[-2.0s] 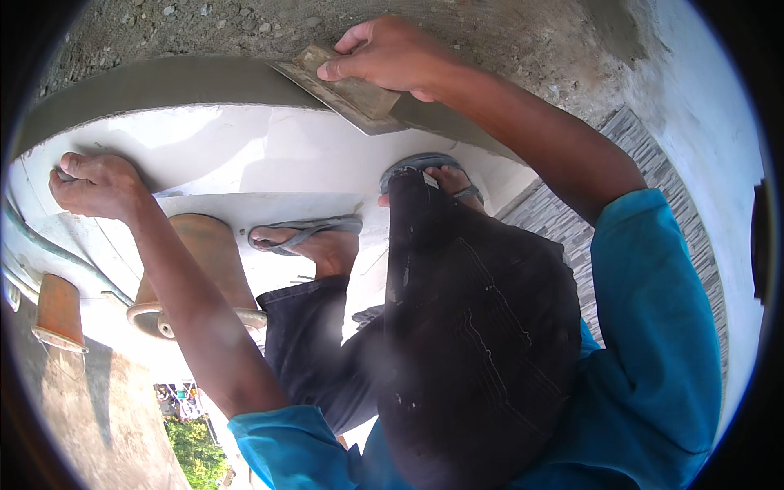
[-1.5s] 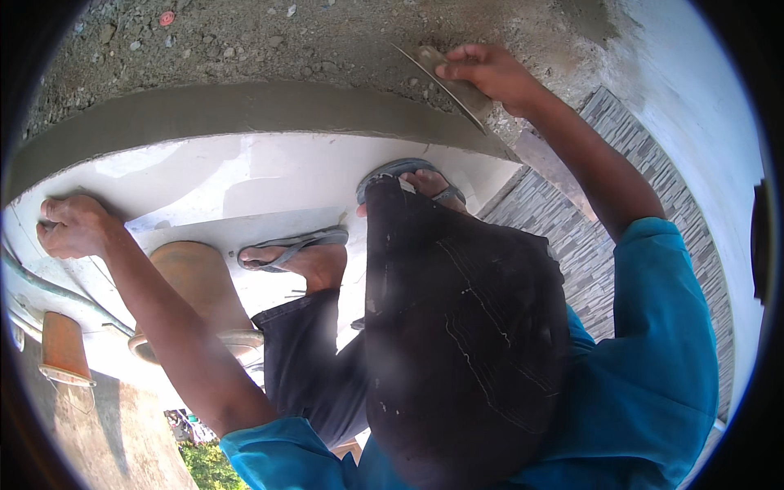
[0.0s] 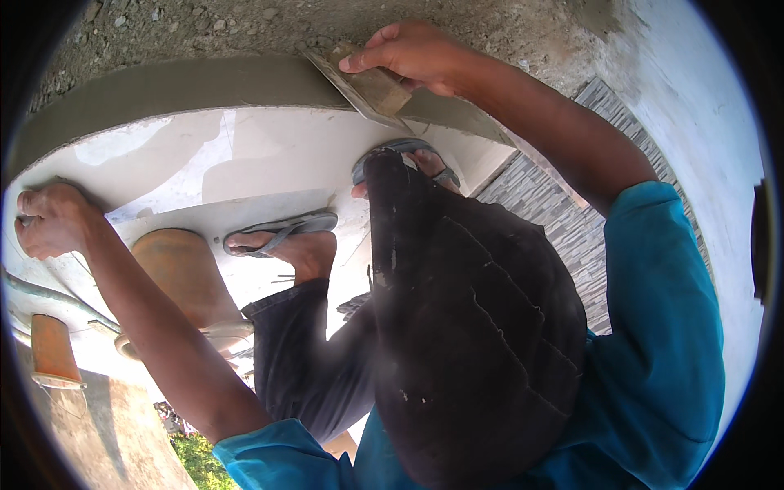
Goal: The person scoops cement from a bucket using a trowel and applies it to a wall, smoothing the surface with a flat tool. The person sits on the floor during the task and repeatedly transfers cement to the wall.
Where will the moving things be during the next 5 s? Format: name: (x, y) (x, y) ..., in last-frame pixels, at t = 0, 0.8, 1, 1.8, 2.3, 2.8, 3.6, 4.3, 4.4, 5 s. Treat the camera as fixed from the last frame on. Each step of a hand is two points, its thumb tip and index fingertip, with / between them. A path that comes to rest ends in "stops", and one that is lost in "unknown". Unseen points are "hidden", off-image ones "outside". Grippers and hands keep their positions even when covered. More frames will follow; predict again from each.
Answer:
rectangular steel plastering float: (361, 88) (440, 51) (506, 103) (501, 115) (488, 124) (446, 113) (487, 123) (426, 103) (415, 98) (298, 81)
right hand: (341, 71)/(362, 67) (455, 38)/(421, 23) (504, 98)/(491, 81) (499, 111)/(497, 103) (484, 113)/(491, 115) (440, 98)/(454, 101) (482, 112)/(490, 115) (416, 85)/(431, 87) (404, 81)/(420, 83) (274, 59)/(293, 54)

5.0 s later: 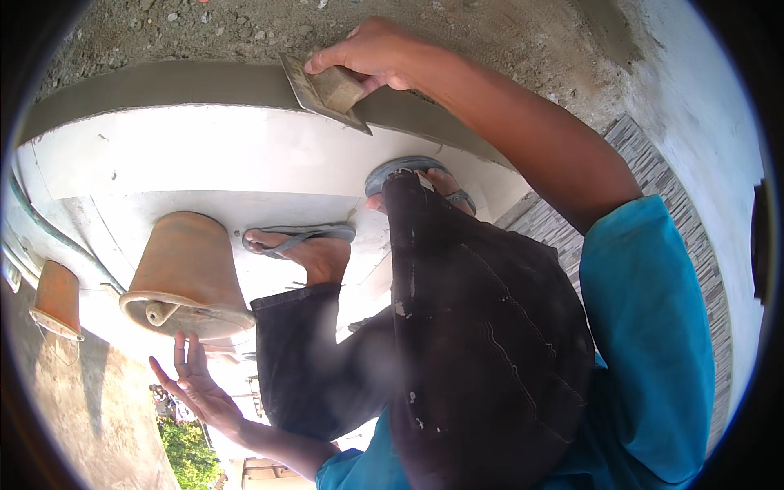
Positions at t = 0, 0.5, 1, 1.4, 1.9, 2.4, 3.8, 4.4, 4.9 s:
rectangular steel plastering float: (326, 94) (165, 100) (211, 47) (186, 83) (333, 81) (224, 71) (172, 111) (232, 79) (77, 106)
left hand: (173, 379)/(153, 354) (183, 387)/(159, 362) (175, 392)/(153, 361) (145, 334)/(119, 312) (128, 139)/(51, 155) (132, 139)/(50, 156) (133, 143)/(53, 160) (141, 130)/(56, 153) (140, 129)/(55, 152)
right hand: (305, 72)/(325, 70) (146, 74)/(150, 79) (197, 49)/(204, 30) (177, 78)/(186, 58) (303, 59)/(328, 54) (193, 60)/(224, 46) (160, 113)/(169, 77) (204, 67)/(230, 60) (57, 104)/(76, 89)

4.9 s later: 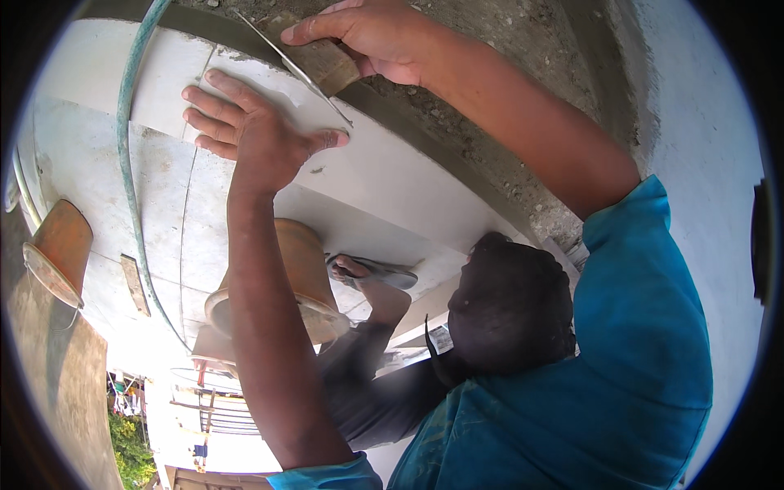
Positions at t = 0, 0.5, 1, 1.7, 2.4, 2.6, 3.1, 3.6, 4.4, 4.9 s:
rectangular steel plastering float: (304, 66) (322, 43) (298, 61) (325, 60) (304, 36) (297, 44) (269, 53) (275, 18) (267, 28) (218, 20)
right hand: (288, 39)/(299, 44) (315, 38)/(322, 24) (298, 47)/(300, 32) (317, 55)/(322, 42) (295, 30)/(308, 20) (285, 38)/(298, 27) (267, 38)/(275, 20) (264, 12)/outside (258, 19)/(251, 0) (244, 22)/(210, 7)

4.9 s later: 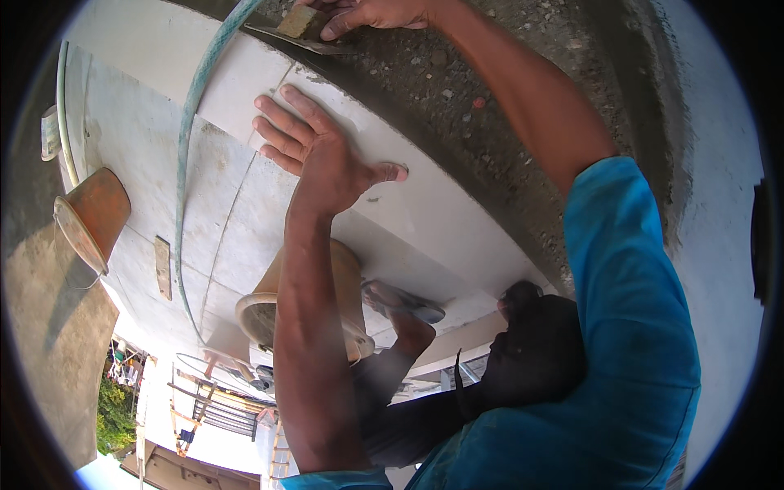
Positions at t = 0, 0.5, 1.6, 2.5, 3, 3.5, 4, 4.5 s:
rectangular steel plastering float: (298, 33) (310, 53) (423, 117) (354, 85) (414, 136) (475, 121) (436, 139) (454, 132)
right hand: (323, 40)/(290, 18) (336, 54)/(302, 37) (445, 111)/(413, 87) (386, 84)/(344, 69) (436, 131)/(405, 117) (488, 124)/(471, 92) (437, 135)/(424, 112) (455, 125)/(440, 96)

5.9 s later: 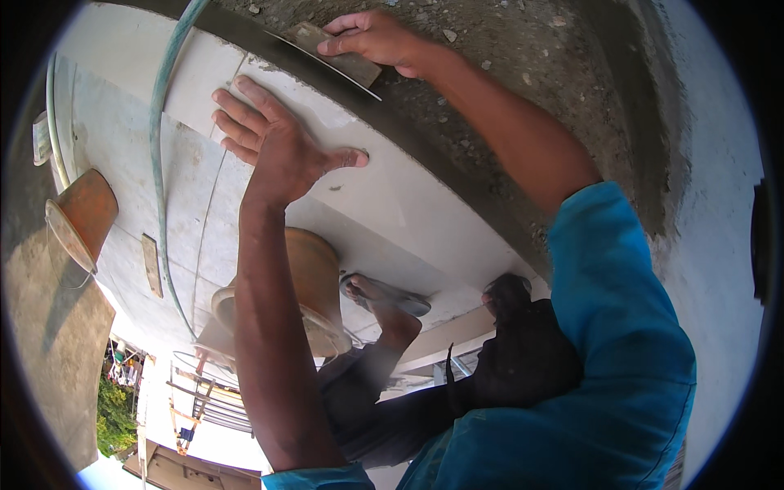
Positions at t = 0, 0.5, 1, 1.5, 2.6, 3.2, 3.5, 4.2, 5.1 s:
rectangular steel plastering float: (328, 60) (319, 60) (325, 50) (338, 72) (285, 430) (309, 456) (258, 478) (96, 405) hidden
orange cement bucket with wire handle: (304, 292) (304, 292) (304, 292) (304, 292) (304, 292) (284, 311) (215, 333) hidden hidden
wooden-handled cement trowel: (280, 317) (280, 317) (280, 317) (280, 317) (280, 317) (280, 317) (280, 317) (280, 317) (186, 16)
left hand: (362, 159)/(235, 88) (358, 158)/(236, 87) (364, 159)/(237, 86) (372, 158)/(250, 82) (285, 444)/(277, 420) (308, 465)/(302, 448) (257, 483)/(250, 463) (102, 411)/(89, 390) (33, 283)/(27, 256)
right hand: (315, 56)/(323, 37) (309, 34)/(304, 29) (311, 42)/(322, 30) (347, 52)/(319, 23) (334, 378)/(311, 362) (279, 377)/(296, 370) (204, 387)/(218, 383) unknown

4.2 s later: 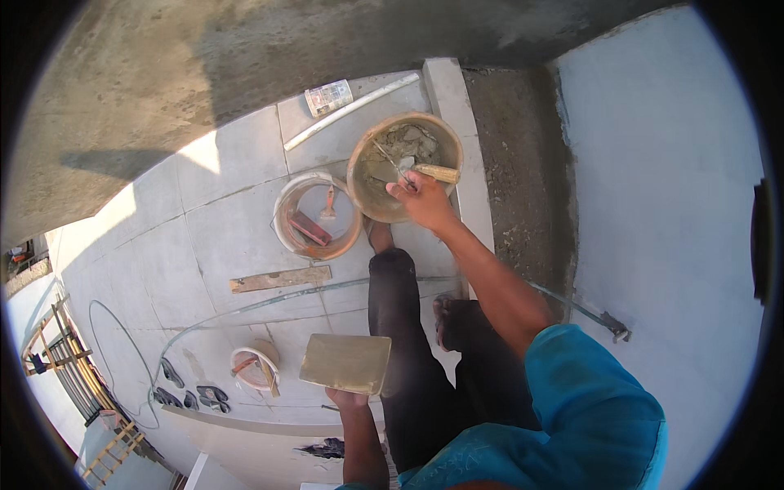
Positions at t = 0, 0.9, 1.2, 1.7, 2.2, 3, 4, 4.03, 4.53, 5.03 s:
rectangular steel plastering float: (345, 364) (349, 228) (368, 176) (350, 148) (320, 112) (358, 123) (335, 146) (333, 148) (346, 149) (364, 135)
orange cement bucket with wire handle: (404, 167) (388, 120) stops
wooden-handled cement trowel: (419, 170) (393, 133) (393, 123) (380, 123) (404, 54) (430, 94) (413, 100) (413, 105) (412, 106) (449, 107)
left hand: (320, 371)/(330, 349) (314, 215)/(337, 198) (328, 167)/(352, 150) (313, 135)/(333, 119) (304, 112)/(305, 101) (366, 114)/(349, 103) (326, 134)/(321, 116) (323, 137)/(318, 118) (336, 143)/(331, 134) (364, 118)/(360, 103)
right hand: (388, 182)/(402, 189) (407, 138)/(409, 130) (405, 135)/(405, 128) (396, 131)/(395, 122) (447, 84)/(440, 69) (465, 108)/(463, 95) (464, 121)/(453, 108) (469, 126)/(457, 113) (464, 130)/(452, 114) (427, 130)/(419, 109)

